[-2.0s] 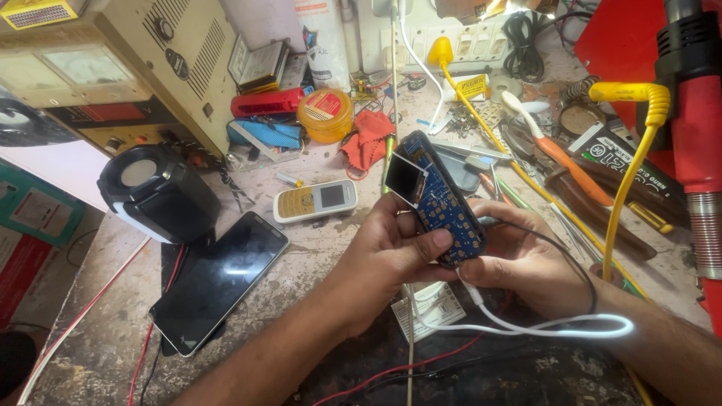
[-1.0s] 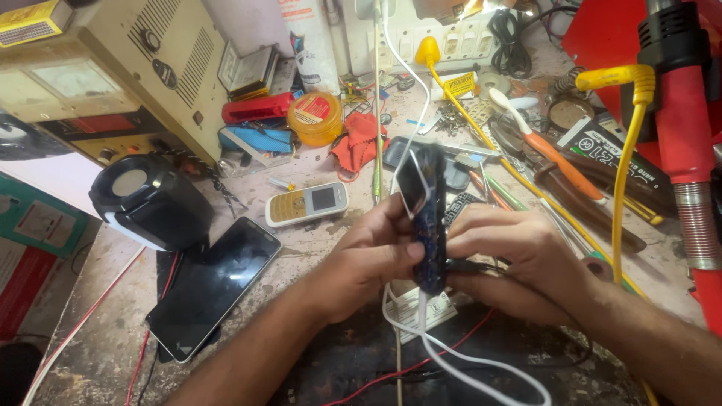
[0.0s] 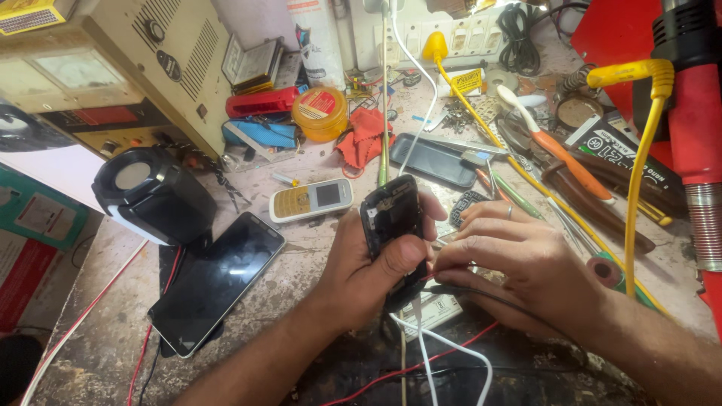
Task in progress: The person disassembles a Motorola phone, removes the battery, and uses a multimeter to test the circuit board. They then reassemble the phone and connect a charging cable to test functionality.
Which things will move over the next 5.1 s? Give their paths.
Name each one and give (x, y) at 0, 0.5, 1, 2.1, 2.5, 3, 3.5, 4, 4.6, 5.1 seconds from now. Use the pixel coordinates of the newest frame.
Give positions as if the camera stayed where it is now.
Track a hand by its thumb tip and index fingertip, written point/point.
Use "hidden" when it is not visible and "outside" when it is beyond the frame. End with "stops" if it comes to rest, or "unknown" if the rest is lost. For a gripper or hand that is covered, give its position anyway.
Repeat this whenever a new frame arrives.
opened Motorola phone with blue circuit board: (396, 235) (401, 243) (398, 243) (383, 230) (374, 227) (370, 227) (380, 254) (385, 252) stops
white charging cable: (463, 350) (459, 348) (459, 347) (471, 333) (474, 328) (470, 382) (461, 374) (467, 371) (466, 377) (465, 382)
red test lead: (429, 361) (426, 360) (425, 361) (430, 360) (434, 361) (434, 356) (445, 344) (453, 342) (449, 352) (445, 361)
black test lead: (519, 309) (522, 320) (524, 315) (512, 372) (510, 371) (511, 370) (473, 372) (480, 369) (446, 369) (447, 367)
left hand: (420, 244)/(435, 216) (429, 265)/(440, 225) (424, 263)/(435, 232) (385, 229)/(419, 216) (352, 217)/(404, 199) (362, 238)/(399, 208) (392, 318)/(397, 233) (407, 299)/(399, 224) (403, 302)/(398, 226) (406, 308)/(403, 229)
right hand: (445, 285)/(442, 263) (439, 290)/(440, 270) (442, 285)/(439, 271) (460, 298)/(463, 264) (461, 316)/(452, 303) (460, 310)/(451, 289) (443, 294)/(436, 259) (446, 279)/(436, 248) (446, 278)/(423, 252) (446, 279)/(419, 250)

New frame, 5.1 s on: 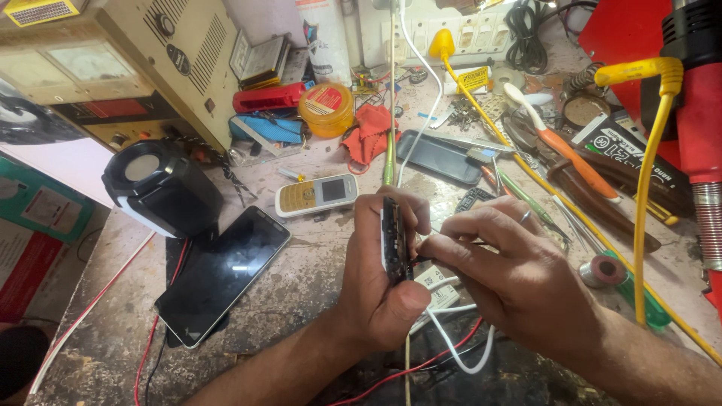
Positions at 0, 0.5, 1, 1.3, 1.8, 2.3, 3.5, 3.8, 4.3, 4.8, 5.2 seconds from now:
opened Motorola phone with blue circuit board: (396, 242) (388, 233) (373, 214) (334, 193) (325, 191) (328, 196) (334, 192) (330, 191) (344, 199) (360, 227) (383, 259)
white charging cable: (472, 371) (491, 324) (471, 310) (461, 265) (455, 264) (467, 283) (442, 262) (445, 272) (464, 279) (422, 282) (429, 267)
red test lead: (453, 348) (468, 341) (434, 322) (408, 302) (393, 295) (402, 307) (371, 306) (370, 310) (403, 322) (401, 326) (331, 367)
black test lead: (453, 358) (459, 354) (427, 311) (390, 283) (377, 281) (388, 289) hidden hidden hidden (421, 301) (437, 294)
left hand: (415, 297)/(410, 222) (403, 277)/(406, 217) (382, 247)/(395, 200) (352, 213)/(360, 175) (339, 207)/(353, 172) (340, 213)/(352, 173) (349, 210)/(357, 174) (345, 210)/(353, 178) (361, 217)/(370, 186) (373, 264)/(380, 194) (421, 318)/(390, 212)
right hand: (452, 272)/(426, 243) (464, 232)/(464, 209) (438, 109)/(439, 101) (397, 105)/(394, 87) (394, 106)/(394, 89) (438, 118)/(440, 105) (398, 107)/(389, 62) (418, 101)/(421, 82) (448, 197)/(443, 172) (433, 257)/(415, 227) (460, 265)/(428, 228)

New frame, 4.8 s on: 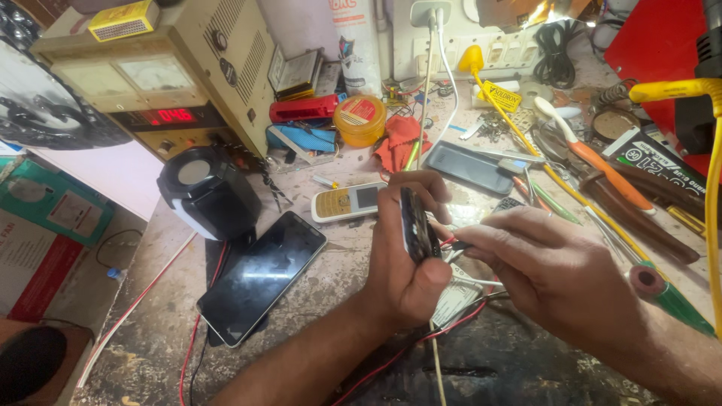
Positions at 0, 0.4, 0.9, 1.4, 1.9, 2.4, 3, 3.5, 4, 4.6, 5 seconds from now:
opened Motorola phone with blue circuit board: (419, 229) (439, 260) (448, 288) (449, 284) (450, 275) (442, 240) (423, 213) (435, 204) (442, 198) (447, 205) (444, 206)
white charging cable: (479, 282) (484, 268) hidden hidden hidden hidden hidden (502, 275) (481, 283) (542, 278) (540, 280)
red test lead: (460, 323) (392, 359) (399, 354) (405, 352) (409, 353) (444, 332) (442, 334) (442, 334) (446, 333) (474, 319) (469, 317)
black test lead: (474, 301) (486, 296) (465, 251) (470, 248) (465, 247) (465, 316) (461, 323) (468, 317) (473, 314) (497, 307) (489, 309)
left hand: (439, 263)/(433, 199) (480, 315)/(443, 216) (489, 274)/(455, 236) (508, 297)/(457, 245) (507, 291)/(457, 233) (504, 272)/(435, 199) (486, 241)/(426, 182) (490, 243)/(435, 185) (476, 233)/(438, 174) (486, 228)/(438, 173) (482, 230)/(436, 173)
right hand: (480, 260)/(464, 232) (504, 269)/(475, 233) (499, 271)/(475, 232) (497, 275)/(481, 233) (484, 274)/(474, 232) (488, 262)/(472, 220) (465, 285)/(474, 207) (470, 267)/(488, 193) (478, 268)/(498, 185) (587, 173)/(586, 163) (555, 203)/(570, 204)

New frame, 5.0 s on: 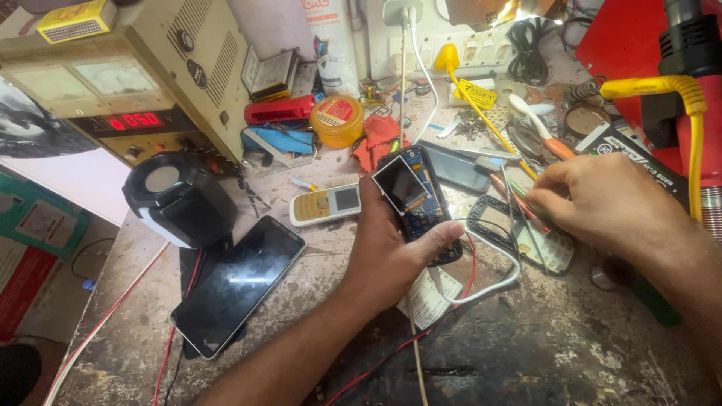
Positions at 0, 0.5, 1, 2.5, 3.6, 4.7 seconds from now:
opened Motorola phone with blue circuit board: (419, 205) (417, 207) (421, 207) (433, 212) stops
white charging cable: (513, 276) (510, 275) (512, 274) (512, 276) (486, 302) (490, 301)
black test lead: (465, 307) (466, 308) (476, 301) stops
metal tweezers: (516, 217) (528, 169) (541, 173) (574, 208) (547, 282) (549, 277)
left hand: (456, 228)/(410, 172) (449, 225)/(406, 172) (447, 226)/(411, 173) (455, 234)/(394, 138) (459, 237)/(396, 140) (408, 202)/(407, 145)
right hand: (528, 199)/(543, 198) (540, 193)/(556, 195) (520, 202)/(511, 173) (512, 222)/(512, 203) (488, 259)/(485, 242) (491, 263)/(487, 238)

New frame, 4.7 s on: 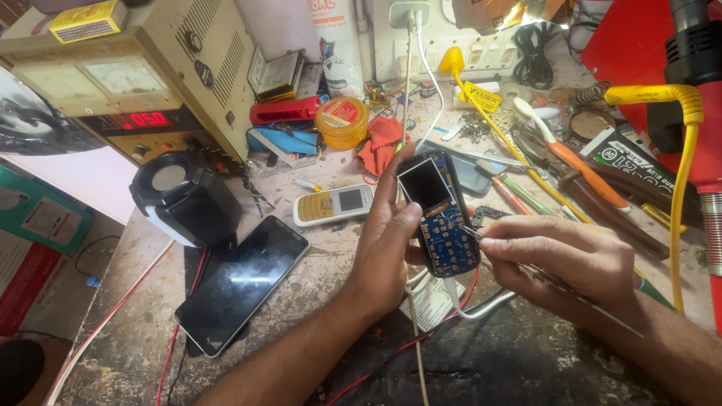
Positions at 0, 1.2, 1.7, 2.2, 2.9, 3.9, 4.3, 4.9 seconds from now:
left hand: (412, 205)/(411, 148) (434, 205)/(422, 157) (434, 207)/(422, 160) stops

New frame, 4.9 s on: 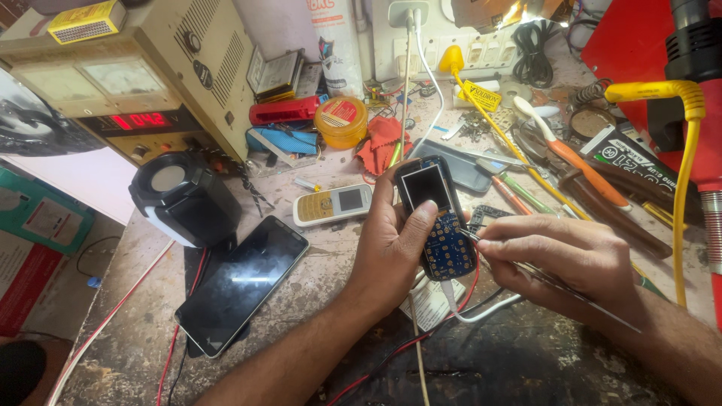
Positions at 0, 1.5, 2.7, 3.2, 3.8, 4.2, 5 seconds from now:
white charging cable: (494, 308) (494, 307) (493, 309) (492, 309) (493, 310) (494, 310) (522, 295)
metal tweezers: (549, 281) (549, 282) (550, 285) (547, 281) (548, 283) (547, 283) (617, 229)
left hand: (430, 203)/(421, 164) (429, 204)/(422, 164) (430, 204)/(423, 166) (430, 205)/(423, 165) (455, 228)/(425, 169) (458, 229)/(421, 166) (447, 223)/(421, 166)
right hand: (490, 268)/(487, 248) (489, 269)/(484, 248) (489, 268)/(488, 255) (490, 268)/(484, 250) (490, 270)/(482, 250) (489, 271)/(481, 251) (550, 207)/(546, 214)

